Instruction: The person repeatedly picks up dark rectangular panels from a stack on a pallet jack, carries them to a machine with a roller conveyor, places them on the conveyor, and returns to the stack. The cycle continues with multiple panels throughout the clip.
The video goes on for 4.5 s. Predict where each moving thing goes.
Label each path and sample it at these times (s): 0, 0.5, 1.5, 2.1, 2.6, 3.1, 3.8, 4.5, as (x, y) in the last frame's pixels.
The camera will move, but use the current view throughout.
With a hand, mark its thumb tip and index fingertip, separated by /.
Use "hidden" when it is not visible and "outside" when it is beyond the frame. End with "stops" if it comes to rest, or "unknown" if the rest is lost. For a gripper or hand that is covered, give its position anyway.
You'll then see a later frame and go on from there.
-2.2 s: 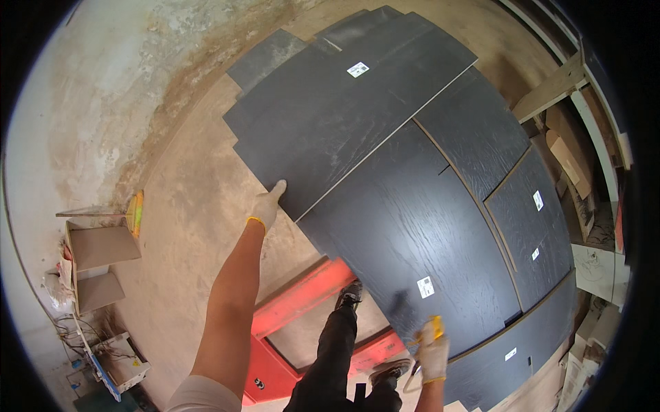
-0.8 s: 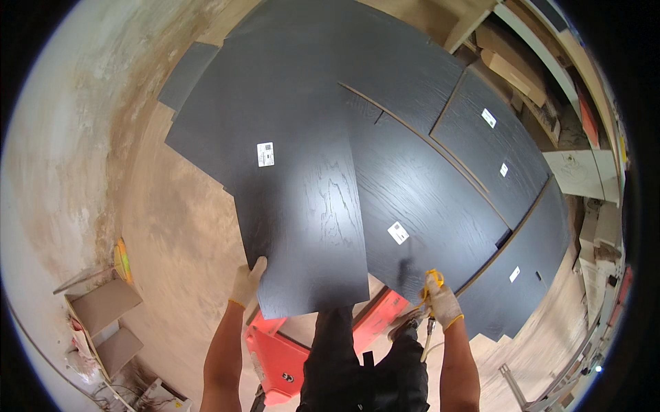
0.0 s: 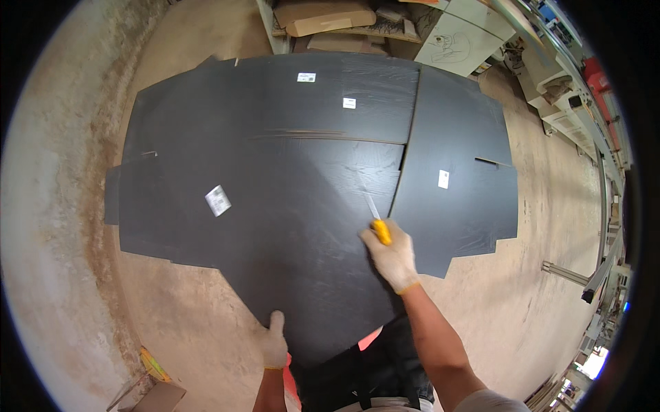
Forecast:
yellow air blow gun with hose: (382, 231) (480, 265) (351, 131) (503, 209) (584, 313) (621, 238) (607, 142) (579, 96)
medium dark rectangular panel: (263, 221) (423, 193) (401, 158) stops
small dark rectangular panel: (294, 98) (294, 98) (284, 93) (356, 132) (597, 225) (610, 180) (597, 115) (570, 73)
left hand: (275, 312)/(263, 307) (401, 263)/(381, 273) (279, 110)/(256, 127) (279, 162)/(273, 155) (578, 242)/(574, 232) (600, 192)/(596, 182) (590, 92)/(584, 92) (568, 79)/(562, 83)
right hand: (365, 232)/(375, 228) (473, 260)/(472, 260) (341, 122)/(339, 134) (501, 201)/(486, 214) (585, 310)/(580, 309) (621, 232)/(618, 226) (606, 139)/(602, 135) (576, 89)/(575, 93)

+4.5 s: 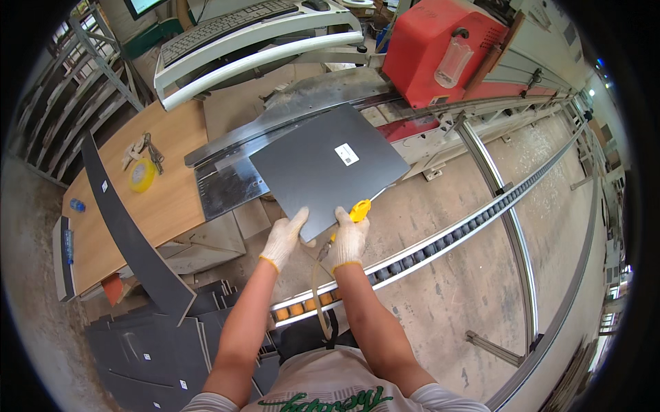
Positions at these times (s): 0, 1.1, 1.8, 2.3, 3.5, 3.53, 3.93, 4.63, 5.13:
yellow air blow gun with hose: (359, 211) (452, 166) (514, 219) (321, 317) (239, 313) (237, 312) (207, 322) (346, 342) (490, 361)
medium dark rectangular panel: (188, 371) (188, 371) (188, 371) (188, 371) (188, 377) (187, 379) outside outside (384, 296)
small dark rectangular panel: (330, 168) (419, 137) (467, 122) hidden hidden hidden hidden hidden hidden
left hand: (307, 210)/(308, 218) (392, 149)/(396, 169) (452, 137)/(443, 137) (244, 395)/(260, 394) (201, 403)/(204, 402) (201, 405)/(203, 404) outside outside (337, 325)/(338, 318)
right hand: (338, 210)/(351, 208) (445, 158)/(441, 161) (519, 221)/(508, 217) (325, 327)/(324, 314) (237, 319)/(246, 320) (236, 319)/(245, 319) (202, 328)/(212, 326) (331, 363)/(335, 340) (482, 355)/(489, 350)

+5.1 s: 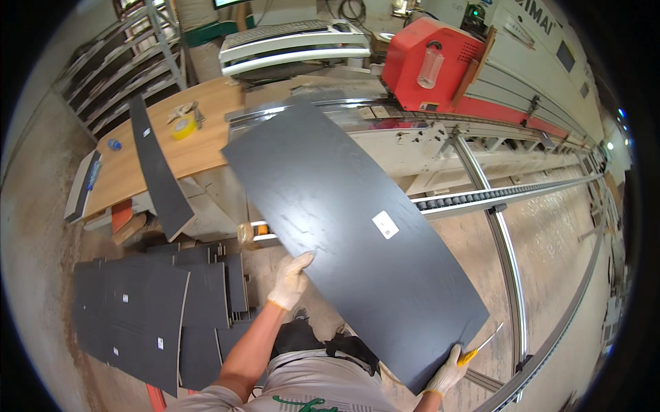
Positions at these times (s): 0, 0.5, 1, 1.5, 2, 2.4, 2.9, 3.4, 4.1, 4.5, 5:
yellow air blow gun with hose: (467, 357) (440, 362) (449, 359) (495, 331) (525, 296) (438, 295) (282, 271) (235, 294) (265, 302) (323, 273) (422, 284)
medium dark rectangular panel: (356, 242) (384, 224) (388, 206) (434, 208) (470, 204) (559, 160) stops
medium dark rectangular panel: hidden hidden hidden hidden hidden (167, 330) (167, 330) (168, 330) (151, 336) (160, 345) (249, 263)
left hand: (308, 257)/(310, 252) (331, 179)/(316, 198) (346, 154)/(333, 174) (401, 147)/(386, 166) (449, 157)/(436, 161) (312, 306)/(305, 310) (195, 345)/(207, 346) (176, 341)/(179, 337) (164, 370)/(162, 367) (169, 409)/(164, 403) (227, 311)/(221, 301)
right hand: (458, 345)/(467, 346) (433, 347)/(444, 350) (444, 342)/(441, 345) (489, 316)/(486, 320) (518, 287)/(514, 292) (482, 289)/(488, 286) (281, 285)/(284, 285) (234, 299)/(238, 298) (262, 309)/(272, 312) (313, 281)/(312, 271) (406, 284)/(412, 276)

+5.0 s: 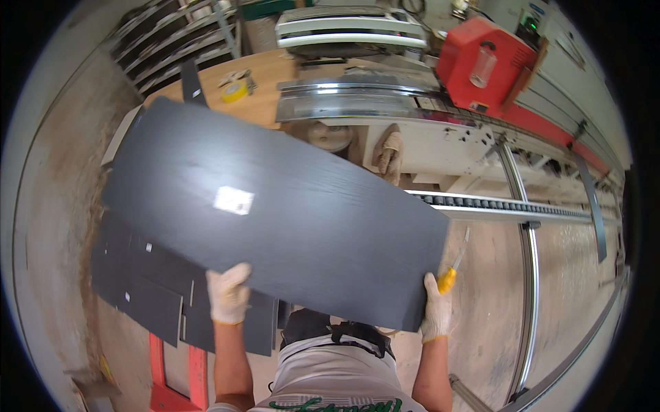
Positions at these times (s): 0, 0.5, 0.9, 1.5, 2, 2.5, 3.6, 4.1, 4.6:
yellow air blow gun with hose: (445, 280) (450, 358) (444, 329) (480, 328) (522, 309) hidden (273, 240) (318, 250) (361, 271)
medium dark rectangular panel: (278, 216) (414, 194) (424, 185) (461, 177) (504, 184) (597, 202) stops
long dark wood-grain panel: (146, 252) (146, 252) (146, 252) (146, 252) (146, 252) (146, 252) (167, 244) (179, 248) (213, 254)
left hand: (246, 265)/(242, 254) (378, 198)/(378, 197) (390, 154)/(379, 168) (427, 139)/(411, 155) (473, 143)/(457, 159) (426, 181)/(416, 185) (232, 271)/(247, 281) (294, 289)/(288, 287) (188, 282)/(195, 278)
right hand: (430, 276)/(436, 271) (450, 339)/(451, 345) (441, 311)/(447, 319) (478, 309)/(471, 317) (521, 293)/(510, 301) (520, 275)/(525, 274) (267, 245)/(276, 253) (304, 255)/(313, 257) (372, 262)/(382, 260)

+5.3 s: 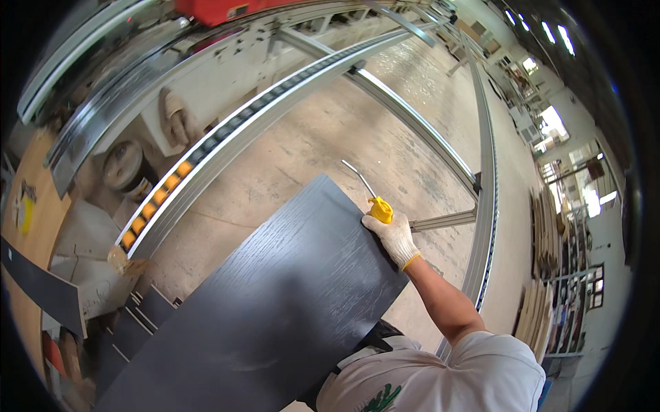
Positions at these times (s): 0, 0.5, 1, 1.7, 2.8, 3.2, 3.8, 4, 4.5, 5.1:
yellow air blow gun with hose: (381, 210) (459, 252) (478, 345) hidden hidden hidden hidden hidden hidden (493, 368)
long dark wood-grain panel: (227, 330) outside (317, 368) outside hidden outside (520, 371) (522, 355) (529, 347) (519, 361)
right hand: (366, 221)/(373, 221) (441, 250)/(444, 239) (472, 341)/(467, 338) (486, 393)/(492, 388) (493, 384)/(495, 378) (491, 379)/(492, 376) (500, 352)/(497, 347) (501, 346)/(498, 342) (503, 342)/(499, 339) (490, 362)/(483, 360)

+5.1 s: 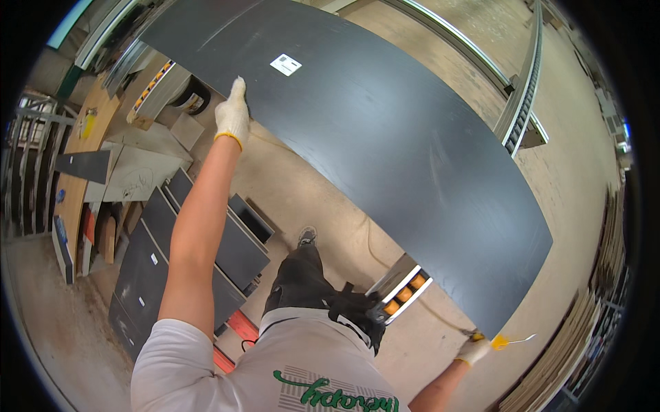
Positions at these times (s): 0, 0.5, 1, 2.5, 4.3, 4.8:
yellow air blow gun with hose: (498, 342) (368, 333) (353, 282) (441, 125) (176, 159) (181, 227)
long dark wood-grain panel: (351, 108) (343, 91) (301, 76) outside hidden hidden
left hand: (240, 75)/(249, 93) (250, 80)/(250, 106) (149, 47)/(156, 65) outside/(222, 6) (222, 293)/(237, 292) (219, 336)/(234, 337)
right hand: (498, 330)/(490, 322) (367, 316)/(354, 316) (373, 276)/(363, 256) (446, 109)/(439, 118) (180, 165)/(188, 163) (184, 233)/(191, 231)

